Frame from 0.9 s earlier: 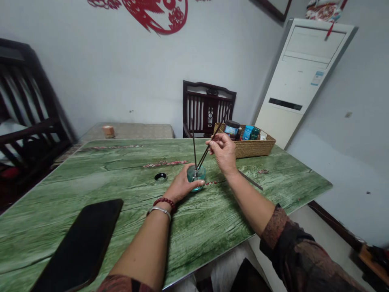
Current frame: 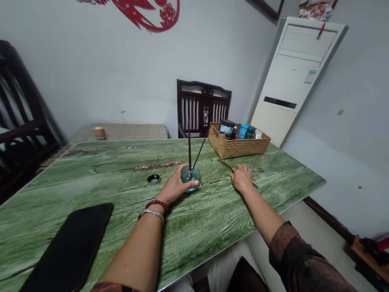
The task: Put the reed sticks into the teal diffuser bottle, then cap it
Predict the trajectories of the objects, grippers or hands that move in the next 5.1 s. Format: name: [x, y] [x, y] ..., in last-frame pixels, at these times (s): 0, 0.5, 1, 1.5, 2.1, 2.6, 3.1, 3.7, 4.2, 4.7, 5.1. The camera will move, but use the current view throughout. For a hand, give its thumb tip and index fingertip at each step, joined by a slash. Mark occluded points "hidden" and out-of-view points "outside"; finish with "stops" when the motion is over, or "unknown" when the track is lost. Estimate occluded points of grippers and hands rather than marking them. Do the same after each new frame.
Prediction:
dark reed stick: hidden [227, 173] [232, 146] [201, 145] [206, 147] [206, 147] [206, 147] [206, 147] hidden hidden hidden
dark reed stick: hidden hidden hidden hidden hidden hidden [228, 171] [235, 169] [216, 132] [199, 149] hidden
right hand: [232, 174]/[233, 171] [233, 175]/[234, 174] [233, 148]/[232, 146] [197, 141]/[200, 141] [235, 163]/[234, 158] [231, 174]/[233, 170] [232, 175]/[233, 172] [235, 165]/[234, 166] [208, 139]/[212, 138] [204, 147]/[203, 146] [237, 169]/[240, 164]

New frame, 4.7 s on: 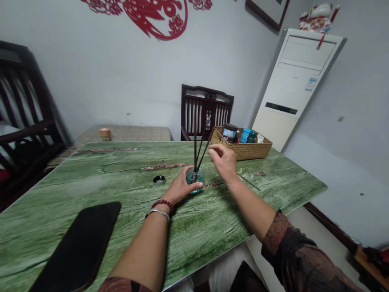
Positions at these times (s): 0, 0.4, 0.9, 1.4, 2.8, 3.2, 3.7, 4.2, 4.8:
teal glass diffuser bottle: [195, 179] [195, 179] [195, 179] [195, 179] [197, 178] [192, 163] [193, 155] stops
bunch of dark reed sticks: hidden hidden hidden hidden [198, 148] [192, 135] [196, 132] stops
dark reed stick: [247, 181] [247, 181] [232, 177] [240, 152] hidden hidden hidden hidden hidden
left hand: [202, 184]/[195, 168] [202, 183]/[195, 168] [202, 183]/[194, 168] [203, 184]/[195, 168] [200, 183]/[192, 168] [194, 165]/[185, 154] [187, 153]/[177, 147] [183, 163]/[175, 147] [183, 151]/[176, 144]
right hand: [209, 149]/[208, 149] [239, 172]/[242, 168] [234, 179]/[235, 178] [240, 152]/[238, 149] [210, 177]/[212, 177] [209, 178]/[210, 178] [210, 176]/[211, 176] [223, 151]/[220, 140] [212, 164]/[208, 159]

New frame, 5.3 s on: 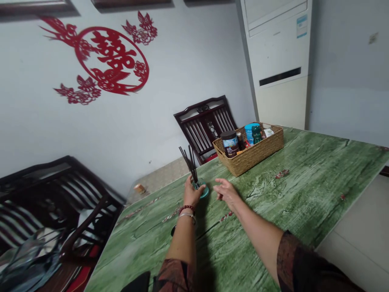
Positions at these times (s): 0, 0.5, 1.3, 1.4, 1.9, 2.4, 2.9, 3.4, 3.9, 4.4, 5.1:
teal glass diffuser bottle: [202, 191] [221, 222] [223, 225] [223, 225] [223, 225] [224, 225] [223, 225] [222, 223] [214, 217] [210, 218] [207, 217]
black and silver ring cap: [174, 230] [174, 230] [185, 221] [187, 215] [213, 214] [217, 217] [216, 218] [216, 217] [207, 212] [203, 213] [200, 213]
bunch of dark reed sticks: [191, 165] [204, 184] [223, 179] [225, 178] [257, 189] stops
left hand: [205, 185]/[195, 175] [227, 221]/[211, 198] [185, 217]/[189, 211] [183, 214]/[187, 205] [220, 219]/[209, 211] [222, 224]/[214, 214] [220, 224]/[212, 204] [219, 226]/[210, 200] [210, 218]/[202, 199] [203, 217]/[200, 202] [202, 216]/[197, 202]
right hand: [212, 188]/[214, 180] [197, 203]/[201, 188] unknown

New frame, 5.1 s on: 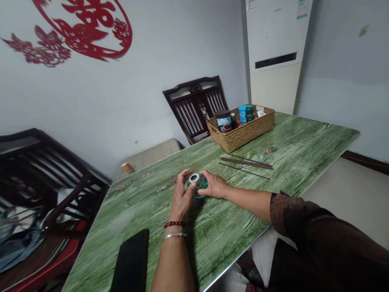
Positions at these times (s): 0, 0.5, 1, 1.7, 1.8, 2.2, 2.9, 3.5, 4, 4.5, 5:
black and silver ring cap: [194, 178] [193, 178] [193, 178] [193, 178] [193, 178] [194, 178] [194, 178] [194, 178] [193, 178] [185, 176] [171, 193]
left hand: [196, 181]/[191, 171] [167, 181]/[169, 193] [187, 195]/[182, 210] [176, 179]/[172, 179] [176, 176]/[175, 170] [196, 182]/[192, 170] unknown
right hand: [196, 193]/[198, 175] [207, 162]/[217, 169] [213, 175]/[227, 183] [203, 182]/[209, 175] [198, 191]/[200, 169] [198, 196]/[196, 175] stops

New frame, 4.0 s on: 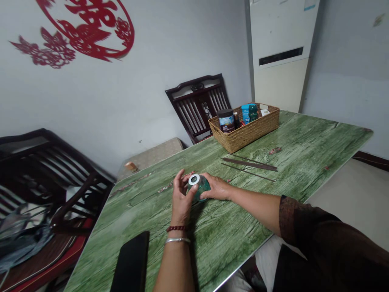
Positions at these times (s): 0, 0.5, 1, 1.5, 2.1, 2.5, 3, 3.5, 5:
teal glass diffuser bottle: [200, 188] [199, 187] [199, 188] [199, 187] [200, 188] [207, 188] stops
black and silver ring cap: [194, 180] [186, 178] [172, 195] [180, 198] stops
dark reed stick: hidden hidden hidden hidden hidden [237, 173] [208, 134] [195, 161] [196, 161]
left hand: [197, 185]/[184, 170] [191, 180]/[184, 175] [182, 194]/[171, 189] [178, 186]/[169, 184] [209, 189]/[196, 175] [215, 192]/[205, 176] stops
right hand: [199, 199]/[198, 177] [199, 200]/[198, 177] [199, 200]/[198, 178] [198, 200]/[198, 177] [246, 173]/[248, 171] [246, 170]/[246, 172] [206, 144]/[210, 141] [198, 170]/[200, 168] [223, 145]/[221, 140]

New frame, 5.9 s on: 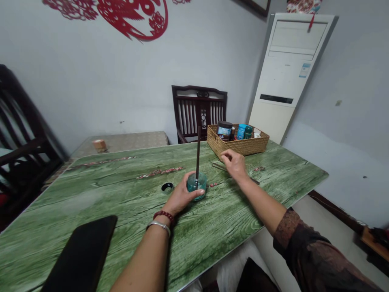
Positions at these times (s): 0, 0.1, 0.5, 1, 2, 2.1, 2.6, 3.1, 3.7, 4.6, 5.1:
dark reed stick: hidden hidden hidden [228, 175] [208, 149] [206, 149] [185, 158] [185, 158] [185, 155] stops
dark reed stick: hidden hidden hidden hidden hidden hidden hidden hidden hidden [237, 140] [205, 149]
left hand: [204, 191]/[197, 174] [204, 191]/[196, 174] [204, 190]/[197, 174] [203, 191]/[196, 174] [203, 191]/[197, 174] [204, 191]/[197, 174] [203, 190]/[197, 174] [192, 174]/[189, 167] [194, 174]/[191, 171] [205, 187]/[197, 171] [204, 187]/[197, 171]
right hand: [222, 157]/[219, 157] [230, 162]/[227, 162] [232, 174]/[231, 174] [231, 176]/[231, 175] [207, 146]/[210, 145] [202, 151]/[204, 150] [233, 167]/[230, 165] [232, 174]/[231, 173] [231, 176]/[230, 176] [235, 144]/[236, 144] [203, 149]/[206, 151]

